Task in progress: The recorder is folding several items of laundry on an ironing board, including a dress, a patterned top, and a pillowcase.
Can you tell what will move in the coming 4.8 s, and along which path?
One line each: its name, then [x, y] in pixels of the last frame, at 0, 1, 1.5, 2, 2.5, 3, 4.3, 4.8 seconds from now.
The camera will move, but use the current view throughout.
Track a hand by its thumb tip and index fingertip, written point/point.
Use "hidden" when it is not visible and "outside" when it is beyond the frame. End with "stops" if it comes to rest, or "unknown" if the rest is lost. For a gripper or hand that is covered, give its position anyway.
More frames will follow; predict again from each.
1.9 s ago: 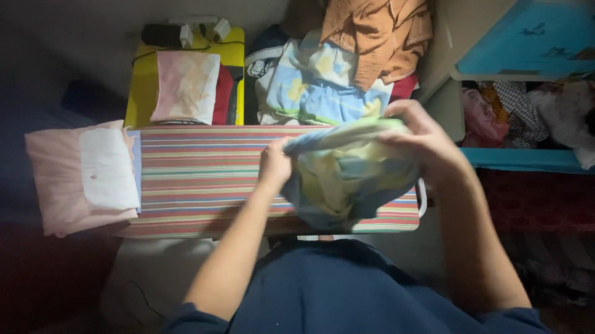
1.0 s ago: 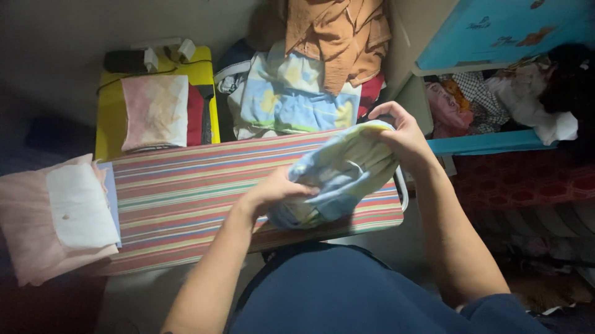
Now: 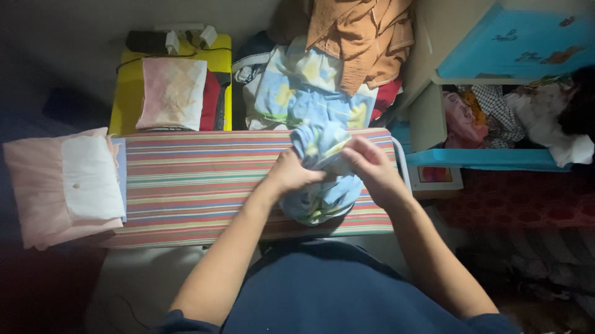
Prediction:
blue, green and yellow patterned pillowcase: [324, 173] [325, 148] [322, 173] [335, 160] [315, 139] [307, 110] [334, 144] [316, 135]
left hand: [331, 171]/[323, 144] [306, 158]/[295, 143] [303, 160]/[326, 166] [221, 154]/[236, 150] [178, 131]/[192, 122] [161, 115]/[172, 100] [250, 133]/[250, 126] [332, 165]/[318, 136]
right hand: [343, 162]/[337, 158] [348, 137]/[345, 114] [364, 133]/[356, 128] [482, 111]/[485, 110] [457, 92]/[449, 91] [452, 64]/[463, 53] [440, 202]/[439, 194] [374, 153]/[365, 144]

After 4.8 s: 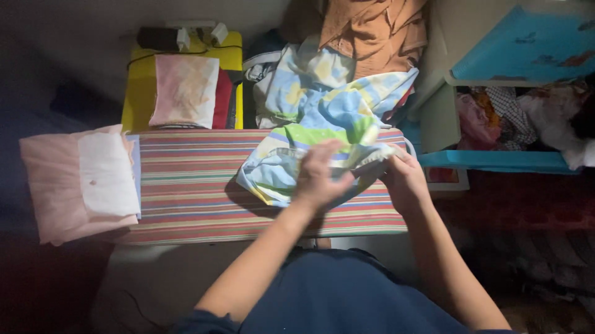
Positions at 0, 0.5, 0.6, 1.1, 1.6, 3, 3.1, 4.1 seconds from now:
blue, green and yellow patterned pillowcase: [330, 139] [325, 136] [330, 135] [342, 129] [352, 55] [324, 168] [323, 163] [338, 176]
left hand: [346, 169]/[333, 140] [364, 143]/[363, 135] [361, 145]/[358, 135] [201, 132]/[212, 121] [167, 21]/outside [237, 195]/[234, 198] [238, 181]/[240, 186] [273, 130]/[278, 135]
right hand: [387, 156]/[378, 148] [382, 151]/[375, 151] [373, 167]/[373, 151] [482, 130]/[461, 132] [498, 48]/[507, 27] [398, 211]/[401, 210] [393, 193]/[401, 197] [411, 143]/[400, 147]

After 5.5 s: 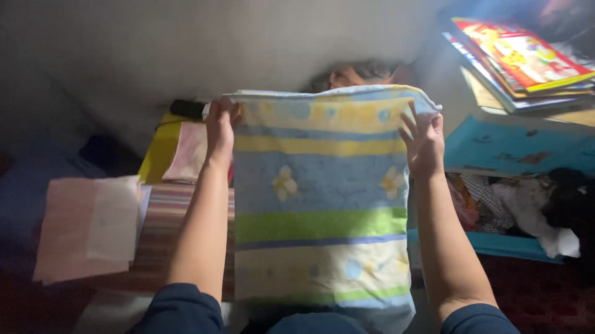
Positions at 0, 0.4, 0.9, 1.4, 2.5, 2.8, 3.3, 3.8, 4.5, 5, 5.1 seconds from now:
blue, green and yellow patterned pillowcase: [322, 204] [322, 240] [317, 238] [317, 240] [310, 226] [329, 211] [342, 147] [314, 225] [310, 220] [279, 215] [278, 214]
left hand: [224, 103]/[228, 100] [230, 221]/[234, 218] [247, 256]/[237, 249] [254, 199]/[251, 195] [236, 253]/[233, 254] [220, 196]/[225, 194] [206, 109]/[216, 117] [232, 260]/[223, 254] [238, 257]/[232, 243] [234, 254]/[234, 252] [233, 250]/[232, 253]
right hand: [430, 115]/[424, 111] [416, 229]/[412, 229] [390, 262]/[395, 258] [389, 228]/[394, 227] [387, 267]/[394, 273] [442, 207]/[426, 205] [468, 141]/[462, 146] [392, 266]/[399, 263] [378, 235]/[379, 227] [239, 255]/[240, 252] [238, 261]/[240, 253]

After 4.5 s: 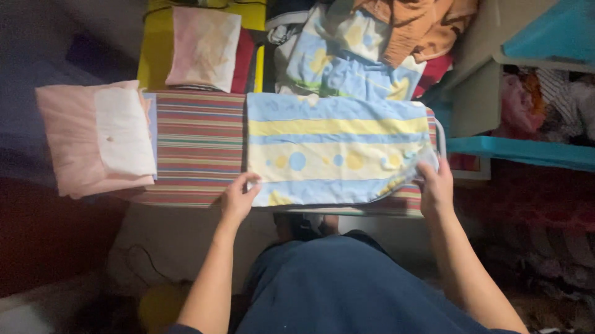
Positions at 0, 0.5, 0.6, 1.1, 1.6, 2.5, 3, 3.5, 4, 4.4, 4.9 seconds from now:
blue, green and yellow patterned pillowcase: [337, 150] [293, 146] [291, 145] [290, 150] [284, 148] [302, 122] [352, 125] [335, 159] [331, 159] [336, 161] [343, 152]
left hand: [259, 189]/[252, 174] [254, 184]/[254, 182] [253, 181]/[253, 183] [262, 170]/[257, 174] [258, 121]/[252, 126] [253, 91]/[259, 89] [295, 154]/[278, 126] [305, 174]/[290, 156] [293, 145]/[286, 146] [299, 148]/[281, 130] [308, 150]/[305, 154]
right hand: [414, 168]/[415, 158] [260, 188]/[261, 185] [260, 193]/[261, 185] [260, 206]/[261, 187] [261, 208]/[261, 198] [359, 100]/[359, 91] [398, 154]/[392, 146] [380, 155]/[387, 142] [375, 142]/[376, 137] [376, 136]/[386, 132] [379, 159]/[383, 160]

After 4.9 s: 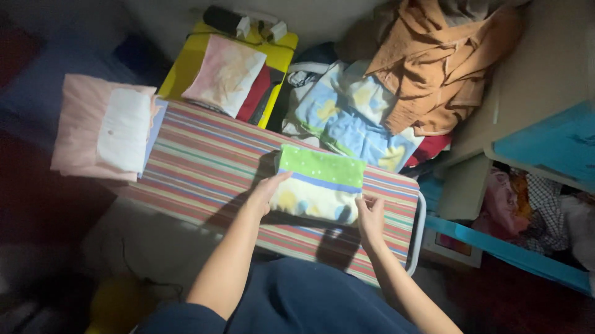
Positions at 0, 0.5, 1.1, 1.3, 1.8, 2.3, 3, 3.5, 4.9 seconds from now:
blue, green and yellow patterned pillowcase: [319, 186] [241, 99] [230, 65] [228, 67] [216, 67] stops
blue, green and yellow patterned pillowcase: [353, 116] [353, 116] [353, 116] [353, 116] [353, 116] [345, 124] [299, 150] [309, 184] [315, 157]
orange shirt: [442, 70] [442, 70] [442, 70] [442, 70] [442, 70] [442, 70] [442, 70] [442, 70] [447, 46]
taupe brown garment: [364, 39] [364, 39] [364, 39] [364, 39] [364, 39] [364, 39] [364, 39] [364, 39] [382, 64]
left hand: [291, 176]/[290, 179] [239, 102]/[236, 96] [234, 103]/[215, 105] [239, 108]/[231, 111] [276, 108]/[268, 95] [305, 115]/[300, 114] [211, 151]/[219, 154] [284, 172]/[274, 158] [271, 166]/[270, 158]
right hand: [358, 201]/[363, 203] [301, 127]/[273, 137] [256, 92]/[258, 85] [259, 94]/[269, 81] [300, 119]/[305, 115] [359, 175]/[357, 172] [366, 186]/[365, 176] [331, 225]/[335, 227] [408, 77]/[423, 44]

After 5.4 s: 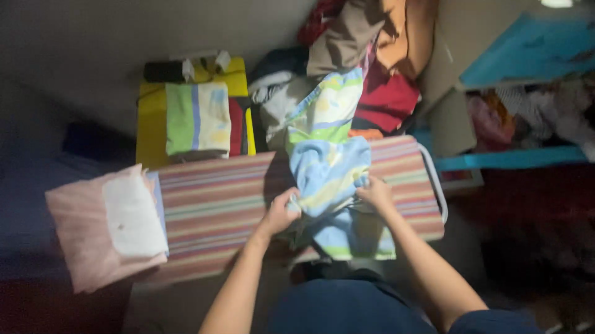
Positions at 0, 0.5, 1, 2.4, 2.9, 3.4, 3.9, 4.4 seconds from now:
blue, green and yellow patterned pillowcase: [330, 172] [328, 198] [324, 185] [340, 205] [356, 210] [367, 183] [313, 194] [311, 203]
left hand: [296, 206]/[295, 192] [297, 183]/[281, 178] [282, 219]/[274, 219] [317, 169]/[314, 165] [376, 159]/[383, 154] [302, 129]/[304, 127] [280, 147]/[287, 147] [286, 156]/[291, 152]
right hand: [359, 189]/[368, 182] [362, 185]/[375, 177] [396, 178]/[389, 170] [375, 165]/[368, 166] [423, 174]/[425, 164] [432, 131]/[417, 127] [325, 189]/[323, 159] [313, 185]/[328, 146]

